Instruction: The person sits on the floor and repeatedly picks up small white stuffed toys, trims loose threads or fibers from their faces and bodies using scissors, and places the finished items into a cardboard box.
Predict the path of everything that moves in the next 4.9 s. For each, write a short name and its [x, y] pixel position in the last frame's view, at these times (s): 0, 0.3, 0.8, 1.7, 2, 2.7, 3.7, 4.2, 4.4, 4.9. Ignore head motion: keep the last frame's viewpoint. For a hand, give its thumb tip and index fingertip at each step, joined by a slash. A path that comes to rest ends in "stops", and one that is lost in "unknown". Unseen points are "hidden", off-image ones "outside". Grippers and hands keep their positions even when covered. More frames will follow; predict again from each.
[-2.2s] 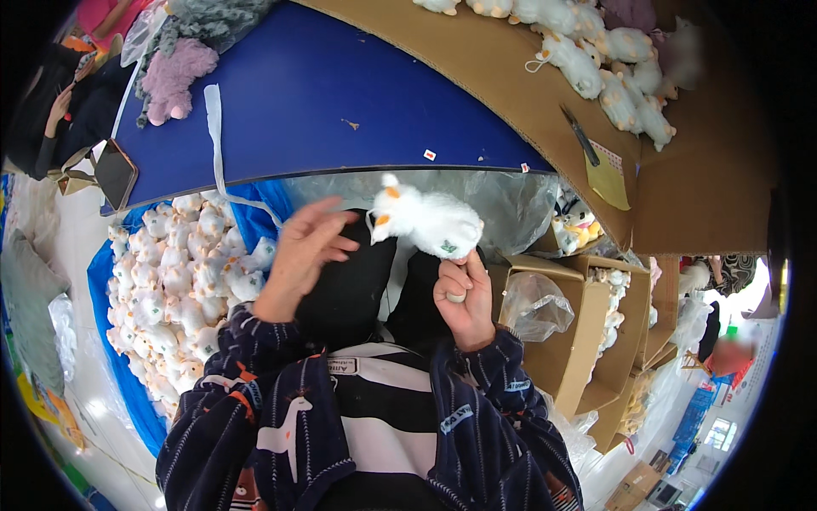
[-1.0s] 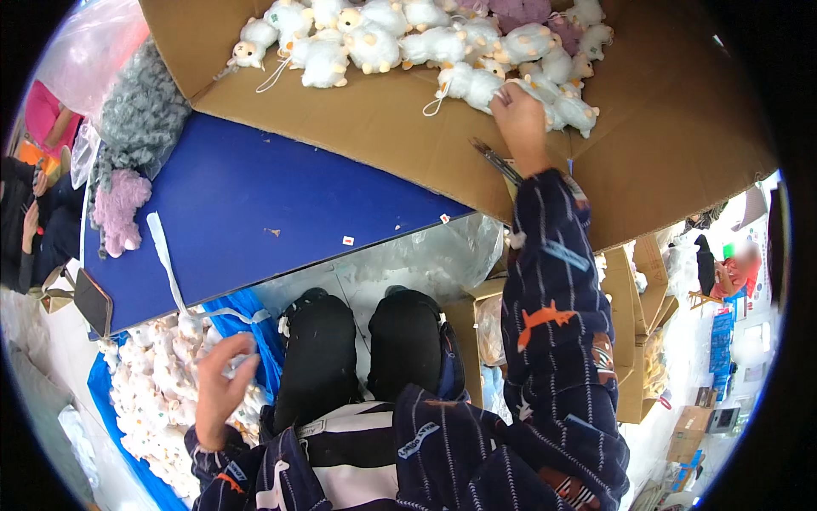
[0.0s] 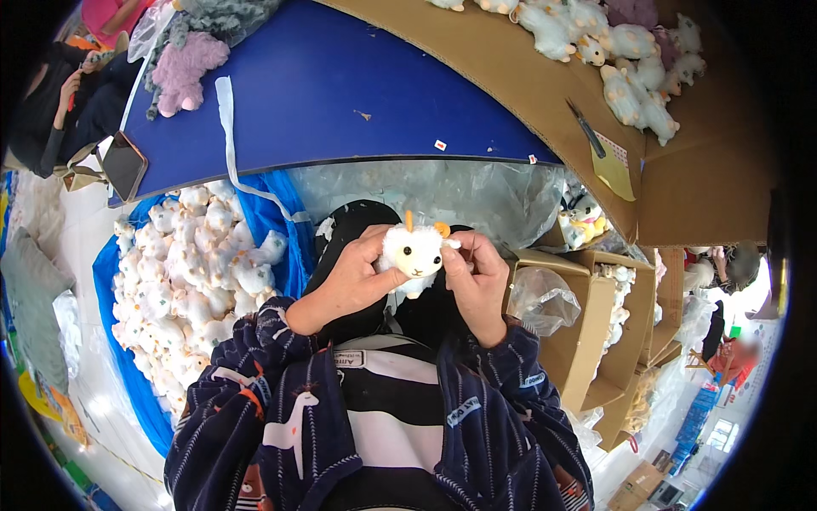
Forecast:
white plush lamb: [415, 255] [409, 252] [408, 239] [399, 241] [401, 238] [413, 238] hidden hidden hidden hidden
white plush lamb: [546, 32] [546, 32] [546, 32] [546, 32] [546, 32] [546, 32] [543, 43] [413, 236] [425, 274] [419, 256]
left hand: [409, 276]/[412, 241] [406, 273]/[408, 236] [409, 258]/[408, 230] [388, 211]/[408, 219] [390, 210]/[412, 217] [401, 268]/[398, 256] [375, 242]/[388, 224] [415, 254]/[423, 228] [417, 295]/[424, 258] [417, 277]/[418, 248]
right hand: [440, 253]/[442, 244] [434, 252]/[436, 247] [441, 233]/[440, 220] [433, 279]/[438, 261] [427, 274]/[432, 268] [424, 263]/[430, 265] [558, 64]/[564, 63] [438, 294]/[438, 277] [454, 255]/[453, 239] [445, 266]/[455, 247]

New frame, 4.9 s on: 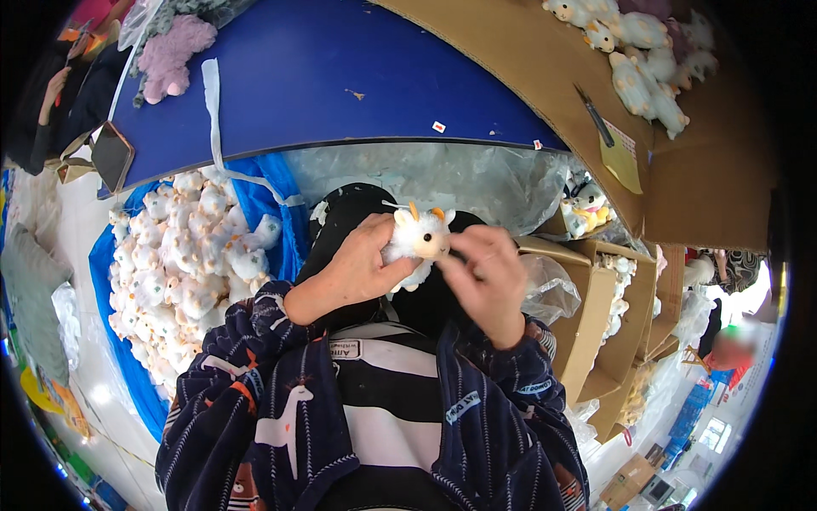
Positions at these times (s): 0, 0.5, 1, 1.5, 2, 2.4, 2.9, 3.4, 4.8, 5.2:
white plush lamb: [416, 245] [411, 237] [414, 229] [408, 225] [410, 226] [412, 220] [407, 214] [405, 214] [391, 205] [385, 214]
black thread snips: [595, 118] [595, 118] [597, 100] [453, 234] [481, 213] [598, 116] stops
left hand: [414, 265]/[416, 234] [411, 256]/[407, 231] [419, 245]/[413, 223] [411, 242]/[394, 214] [413, 236]/[407, 223] [398, 204]/[424, 201] [389, 195]/[413, 195] [384, 190]/[409, 189] [380, 205]/[390, 188] [390, 224]/[390, 196]
right hand: [444, 256]/[455, 235] [595, 156]/[603, 151] [600, 124]/[603, 120] [486, 257]/[483, 225] [513, 231]/[510, 209] [602, 128]/[611, 120] [429, 262]/[432, 242] [431, 262]/[439, 243] [431, 260]/[437, 247] [399, 276]/[404, 260]

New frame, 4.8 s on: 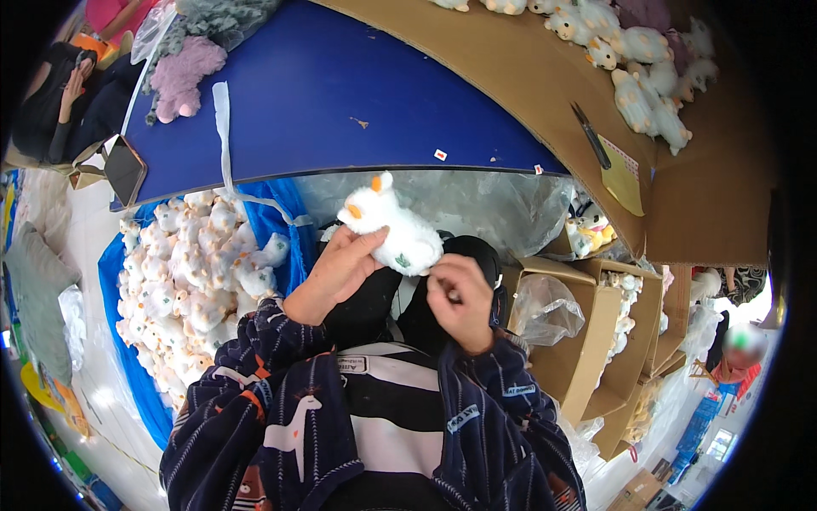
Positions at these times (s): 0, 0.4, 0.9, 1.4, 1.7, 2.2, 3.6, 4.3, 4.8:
white plush lamb: [506, 5] [506, 5] [506, 5] outside [510, 15] [437, 266] [418, 274] [409, 254] [417, 250]
left hand: [382, 230]/[393, 213] [392, 248]/[393, 220] [209, 251]/[191, 226] [351, 257]/[351, 231] [384, 245]/[399, 233] [434, 273]/[448, 245] [410, 291]/[413, 257] [406, 272]/[403, 239] [412, 274]/[395, 216]
right hand: [432, 283]/[437, 271] [400, 298]/[405, 283] [554, 49]/[555, 46] [503, 8]/[511, 15] [532, 50]/[531, 49] [429, 331]/[422, 324] [447, 253]/[436, 249] [421, 294]/[427, 286] [428, 279]/[439, 250]

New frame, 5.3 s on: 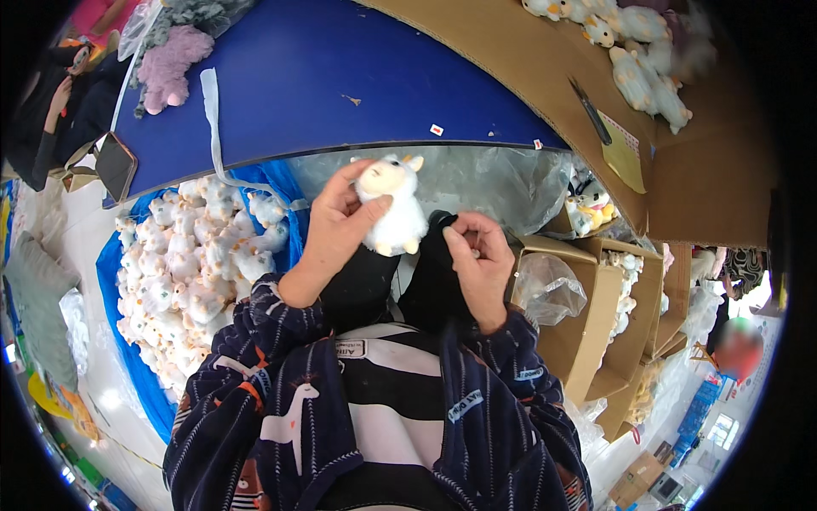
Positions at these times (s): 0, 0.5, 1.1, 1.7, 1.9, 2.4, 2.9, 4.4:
white plush lamb: [631, 80] [631, 80] [631, 80] [631, 80] [631, 80] [631, 80] [631, 80] [387, 212]
left hand: [387, 204]/[379, 168] [366, 204]/[379, 170] [381, 220]/[385, 197] [391, 231]/[382, 199] [396, 236]/[387, 198] [390, 227]/[385, 197] [193, 266]/[178, 237] [396, 245]/[387, 201]
right hand: [443, 238]/[454, 221] [438, 240]/[425, 231] [423, 263]/[433, 250] [449, 253]/[450, 259] [423, 250]/[429, 236] [449, 256]/[456, 238] [582, 125]/[587, 114] [438, 261]/[448, 239]

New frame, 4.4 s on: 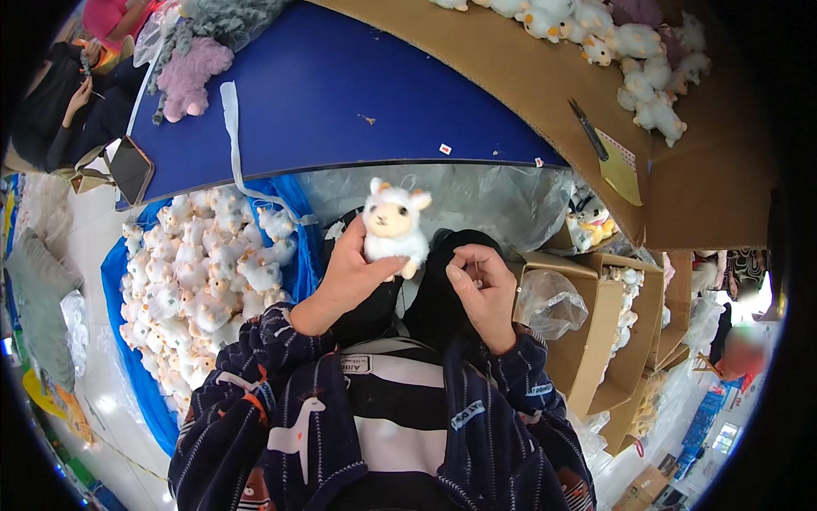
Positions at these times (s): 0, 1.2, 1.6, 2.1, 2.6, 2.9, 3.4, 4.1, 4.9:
white plush lamb: [394, 229] [401, 231] [380, 248] [382, 256] [392, 244] [380, 244] [275, 238] hidden hidden
white plush lamb: [546, 17] [546, 17] [546, 17] [546, 17] [546, 17] [546, 17] [546, 17] [547, 9] [407, 278]
left hand: [406, 257]/[397, 216] [402, 237]/[401, 214] [366, 251]/[392, 214] [375, 264]/[390, 216] [393, 245]/[391, 227] [386, 247]/[378, 225] [255, 265]/[247, 245] [381, 251]/[380, 226] [390, 272]/[391, 261]
right hand: [445, 273]/[454, 252] [415, 280]/[425, 261] [431, 262]/[429, 243] [424, 267]/[423, 254] [408, 278]/[420, 259] [431, 249]/[423, 238] [452, 193]/[449, 162] [541, 37]/[546, 47] [437, 275]/[438, 267]

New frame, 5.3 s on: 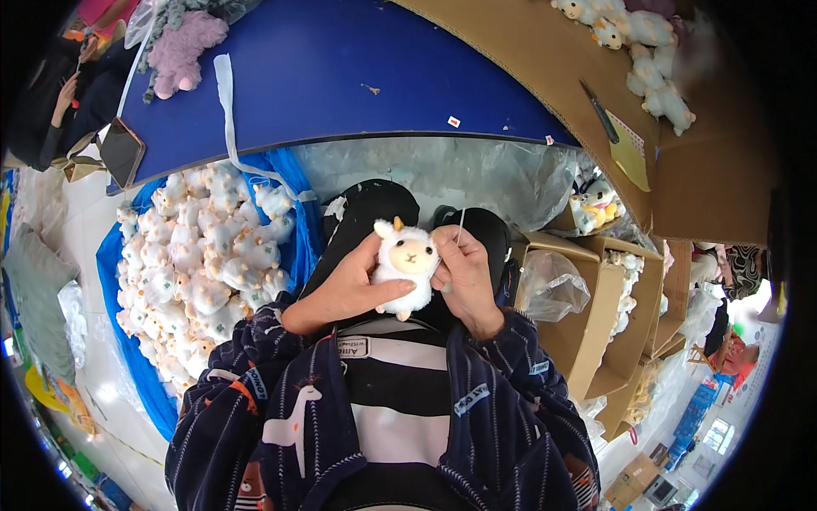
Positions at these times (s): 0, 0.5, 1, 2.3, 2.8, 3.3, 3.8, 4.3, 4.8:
white plush lamb: [405, 267] [397, 244] [378, 230] hidden hidden hidden hidden hidden hidden
white plush lamb: outside outside outside outside [436, 183] [441, 253] [435, 242] [419, 225] [412, 218]
left hand: [406, 276]/[407, 234] [400, 258]/[396, 221] [372, 223]/[381, 201] [283, 238]/[286, 214] [415, 196]/[430, 170] [430, 265]/[441, 241] [436, 255]/[441, 235] [420, 213]/[429, 210] [403, 200]/[419, 201]
right hand: [443, 235]/[435, 237] [421, 280]/[427, 258] [397, 278]/[408, 236] outside [442, 267]/[445, 255] [468, 240]/[465, 220] [470, 221]/[466, 211] [438, 248]/[442, 244] [455, 260]/[456, 256]

